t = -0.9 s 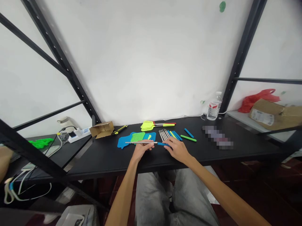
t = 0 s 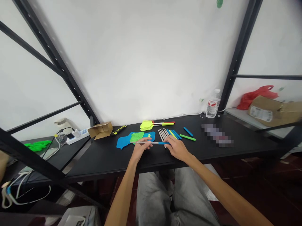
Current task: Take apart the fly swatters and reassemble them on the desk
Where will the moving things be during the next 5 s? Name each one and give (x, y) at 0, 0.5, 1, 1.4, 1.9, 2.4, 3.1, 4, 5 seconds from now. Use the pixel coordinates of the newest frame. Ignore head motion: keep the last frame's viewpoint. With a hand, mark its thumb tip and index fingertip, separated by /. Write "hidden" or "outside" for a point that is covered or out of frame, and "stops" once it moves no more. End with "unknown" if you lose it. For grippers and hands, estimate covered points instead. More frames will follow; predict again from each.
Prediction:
metal rod: (145, 143) (151, 138) (150, 139) (149, 138) (151, 139) (150, 139) (153, 137) (154, 137) (156, 133)
blue swatter handle: (165, 143) (166, 140) (165, 141) (163, 140) (164, 141) (162, 141) (168, 142) (168, 141) (170, 139)
blue swatter head: (123, 142) (123, 142) (123, 142) (123, 142) (123, 142) (123, 142) (126, 140) (127, 138) (146, 125)
left hand: (151, 141)/(152, 139) (144, 136)/(146, 141) (146, 138)/(147, 142) (143, 136)/(144, 141) (145, 137)/(147, 141) (148, 139)/(150, 145) (127, 145)/(123, 139) (129, 141)/(124, 141) (147, 134)/(135, 126)

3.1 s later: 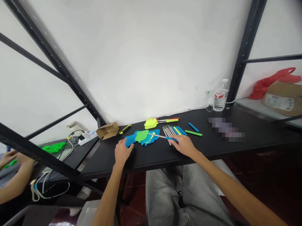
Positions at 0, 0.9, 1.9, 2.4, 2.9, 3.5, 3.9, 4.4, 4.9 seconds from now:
blue swatter head: (131, 139) (132, 137) (149, 124) (147, 125) (143, 125) (144, 126) (144, 126) (142, 127) (140, 130)
left hand: (132, 144)/(128, 138) (134, 140)/(129, 140) (150, 132)/(139, 125) (151, 131)/(151, 132) (148, 130)/(144, 132) (147, 129)/(140, 127) (147, 130)/(140, 127) (146, 130)/(140, 128) (146, 131)/(144, 136)

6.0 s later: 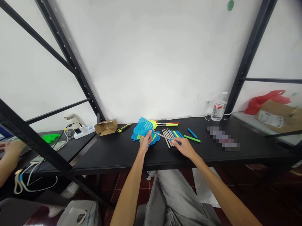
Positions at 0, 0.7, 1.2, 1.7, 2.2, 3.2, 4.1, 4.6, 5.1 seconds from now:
metal rod: (161, 135) (162, 135) (164, 136) (156, 133) (156, 134) (163, 122) stops
blue swatter handle: (176, 142) (176, 142) (177, 143) (170, 139) (169, 139) (172, 122) stops
blue swatter head: (143, 127) (146, 127) (148, 127) (138, 126) (139, 128) (152, 121) stops
left hand: (151, 130)/(155, 132) (154, 131)/(158, 132) (156, 132)/(160, 133) (145, 129)/(150, 129) (148, 130)/(152, 132) (152, 141)/(148, 136) (152, 141)/(146, 134) (151, 140)/(146, 133) (151, 138)/(147, 134)
right hand: (172, 141)/(170, 144) (173, 140)/(172, 145) (173, 139)/(173, 147) (171, 141)/(169, 139) (171, 141)/(169, 142) (173, 122)/(171, 122) (185, 127)/(183, 125) (190, 137)/(190, 137) (192, 135)/(191, 134)

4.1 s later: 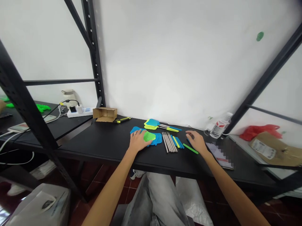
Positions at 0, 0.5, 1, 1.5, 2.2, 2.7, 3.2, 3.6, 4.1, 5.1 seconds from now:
metal rod: (165, 143) (165, 143) (165, 143) (166, 141) (160, 126) (156, 131) (159, 133) stops
green swatter handle: (191, 149) (189, 147) (190, 144) (190, 143) (191, 144) (185, 145) (177, 145) stops
left hand: (151, 141)/(146, 132) (151, 140)/(146, 131) (152, 138)/(148, 133) (167, 143)/(163, 145) (164, 132)/(162, 136) (165, 132)/(161, 133) (166, 133)/(163, 134) (167, 134)/(163, 134) (166, 134)/(163, 134) (169, 138)/(167, 138)
right hand: (187, 135)/(185, 133) (190, 146)/(189, 147) (192, 145)/(192, 144) (193, 144)/(193, 143) (194, 144)/(193, 143) (184, 145)/(182, 143) (179, 145)/(177, 144) stops

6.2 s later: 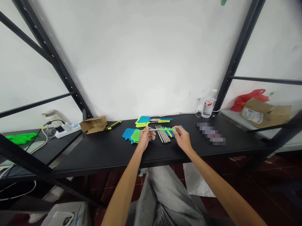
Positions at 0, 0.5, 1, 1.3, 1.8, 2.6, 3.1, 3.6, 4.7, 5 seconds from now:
metal rod: (152, 130) (150, 130) (150, 131) (149, 131) (150, 131) (154, 134) (156, 132) (156, 131) (158, 132) (159, 132)
green swatter handle: (168, 129) (166, 130) (164, 132) (163, 133) (165, 133) (168, 140) (171, 137) stops
green swatter head: (135, 136) (135, 136) (135, 136) (135, 136) (135, 136) (135, 136) (140, 135) (138, 128) (142, 128) (142, 128)
left hand: (148, 126)/(152, 129) (147, 126)/(151, 130) (148, 126)/(148, 136) (150, 127)/(149, 136) (150, 127)/(149, 136) (155, 131)/(154, 140) (144, 141)/(136, 134) (135, 129)/(135, 131) (140, 129)/(133, 129) (142, 130)/(134, 129)
right hand: (174, 130)/(172, 130) (172, 131)/(170, 131) (171, 133)/(169, 133) (171, 132)/(170, 138) (169, 135)/(168, 137) (166, 138)/(166, 141) (167, 135)/(168, 138) stops

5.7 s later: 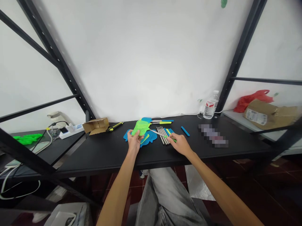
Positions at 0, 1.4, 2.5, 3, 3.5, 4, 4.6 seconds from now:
green swatter head: (141, 128) (140, 128) (141, 125) (143, 125) (144, 124) stops
left hand: (140, 130)/(133, 131) (138, 130)/(132, 128) (144, 131)/(133, 125) (145, 132)/(137, 124) (147, 133)/(139, 125) stops

